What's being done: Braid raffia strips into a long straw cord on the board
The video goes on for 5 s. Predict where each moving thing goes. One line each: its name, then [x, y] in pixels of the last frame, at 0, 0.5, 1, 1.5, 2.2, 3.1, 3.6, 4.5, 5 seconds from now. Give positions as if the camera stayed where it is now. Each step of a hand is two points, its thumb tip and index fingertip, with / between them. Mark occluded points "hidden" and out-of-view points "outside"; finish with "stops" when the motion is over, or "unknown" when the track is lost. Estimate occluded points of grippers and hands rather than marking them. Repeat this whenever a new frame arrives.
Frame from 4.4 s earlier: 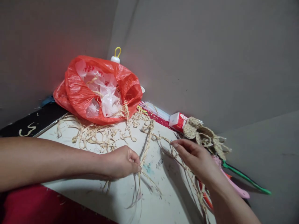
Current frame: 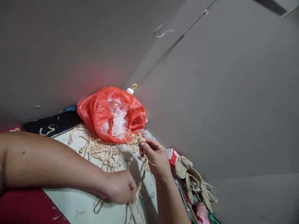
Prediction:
short raffia braid in progress: [144, 172] [144, 169] [141, 182] [143, 179] [145, 176] [148, 171] [146, 176] [145, 174] [152, 167]
single raffia strip: hidden hidden [122, 144] [140, 150] [154, 175] [161, 179] [153, 167] [140, 148] [154, 182]
left hand: [133, 202]/[132, 203] [133, 201]/[132, 203] [132, 201]/[131, 203] [134, 202]/[132, 203] [137, 200]/[132, 201] [138, 200]/[132, 202] [138, 199]/[134, 202] [136, 200]/[131, 202] [140, 201]/[134, 201]
right hand: [141, 142]/[141, 141] [146, 141]/[145, 139] [121, 143]/[119, 135] [146, 149]/[139, 141] [154, 165]/[151, 158] [161, 175]/[157, 167] [167, 149]/[163, 137] [142, 148]/[143, 154] [160, 184]/[157, 180]

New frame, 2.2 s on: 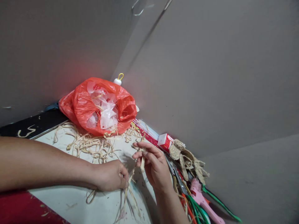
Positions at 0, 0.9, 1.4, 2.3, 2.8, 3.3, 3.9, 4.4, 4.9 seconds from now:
short raffia braid in progress: [136, 163] [138, 158] [136, 163] [136, 161] [141, 154] [146, 153] [146, 158] [140, 162] [139, 157]
single raffia strip: [143, 161] [149, 163] [140, 153] [127, 138] [142, 168] [137, 169] [143, 172] [136, 211] [124, 208]
left hand: [128, 187]/[125, 189] [129, 186]/[125, 189] [129, 186]/[126, 188] [128, 187]/[123, 189] [131, 186]/[126, 188] [136, 189]/[126, 186] [138, 189]/[127, 186] [136, 189]/[127, 186] [132, 185]/[126, 186]
right hand: [142, 151]/[139, 145] [149, 160]/[145, 153] [150, 134]/[146, 123] [129, 137]/[132, 142] [147, 168]/[146, 165] [147, 162]/[143, 161] [150, 176]/[143, 180] [141, 206]/[150, 223] [135, 155]/[133, 162]

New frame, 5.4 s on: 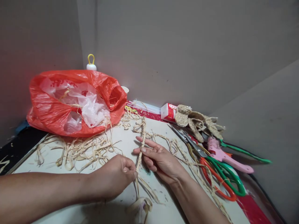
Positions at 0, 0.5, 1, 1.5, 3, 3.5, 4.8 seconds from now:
long braided raffia cord: [196, 169] [196, 169] [196, 169] hidden [206, 178] [212, 175] [201, 174]
left hand: [137, 175]/[134, 181] [139, 175]/[133, 179] [140, 175]/[133, 181] [149, 179]/[135, 181] [140, 175]/[133, 184] [141, 177]/[135, 183] [138, 178]/[134, 183]
right hand: [140, 149]/[136, 138] [138, 152]/[136, 136] [142, 143]/[138, 139] [168, 132]/[166, 130] [205, 174]/[200, 177] [218, 173]/[215, 163] [134, 218]/[130, 218]

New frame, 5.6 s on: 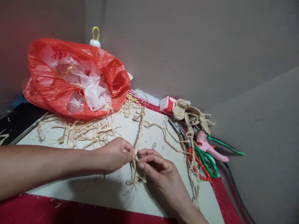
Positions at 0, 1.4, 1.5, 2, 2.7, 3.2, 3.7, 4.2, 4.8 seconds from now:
single raffia strip: [135, 178] [135, 179] [135, 179] [135, 178] [138, 180] [133, 179] [126, 174] [120, 170] [123, 164]
left hand: [137, 157]/[133, 162] [136, 158]/[133, 163] [136, 158]/[132, 163] [138, 158]/[134, 166] [135, 157]/[128, 165] [135, 160]/[134, 172] [139, 158]/[136, 171] [137, 159]/[137, 164] [142, 158]/[140, 161]
right hand: [139, 162]/[138, 164] [135, 160]/[142, 162] [136, 159]/[139, 158] [136, 156]/[139, 167] [138, 157]/[138, 167] [138, 162]/[133, 169] [134, 165]/[134, 173] [122, 175]/[127, 170] [142, 154]/[136, 152]

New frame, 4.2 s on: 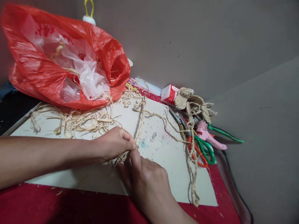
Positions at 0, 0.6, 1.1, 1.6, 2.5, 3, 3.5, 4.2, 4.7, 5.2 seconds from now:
short raffia braid in progress: [141, 123] [144, 120] [145, 120] [148, 121] [146, 122] [143, 122] stops
single raffia strip: [120, 159] [123, 153] [124, 154] [128, 154] [130, 157] [128, 152] [127, 147] [140, 169] stops
left hand: [137, 148]/[137, 153] [142, 146]/[140, 150] [144, 146]/[143, 143] [142, 144]/[144, 152] [137, 145]/[131, 154] unknown
right hand: [122, 163]/[127, 159] [142, 143]/[136, 141] [140, 144]/[134, 156] [141, 141]/[141, 156] [139, 145]/[141, 162] [138, 145]/[146, 163] [136, 147]/[132, 158] [141, 147]/[139, 159] [139, 149]/[137, 160] [139, 150]/[137, 162]

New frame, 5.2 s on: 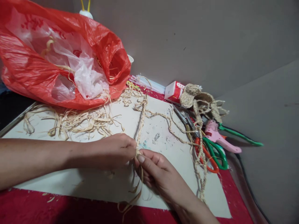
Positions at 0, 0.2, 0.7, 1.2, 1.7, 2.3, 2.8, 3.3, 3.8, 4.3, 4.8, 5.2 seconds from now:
left hand: [138, 154]/[132, 165] [139, 153]/[135, 166] [140, 152]/[137, 163] [137, 149]/[136, 147] [138, 153]/[139, 149] [136, 159]/[136, 163] [135, 159]/[132, 157] [137, 154]/[129, 159] [130, 155]/[127, 158] [142, 151]/[138, 159] [143, 159]/[139, 154] [133, 154]/[132, 162]
right hand: [138, 154]/[136, 167] [138, 154]/[132, 164] [138, 153]/[134, 164] [141, 153]/[140, 166] [141, 151]/[140, 164] [141, 152]/[140, 165] [140, 153]/[141, 167] [141, 153]/[142, 167] [141, 153]/[140, 166] [141, 152]/[142, 166] stops

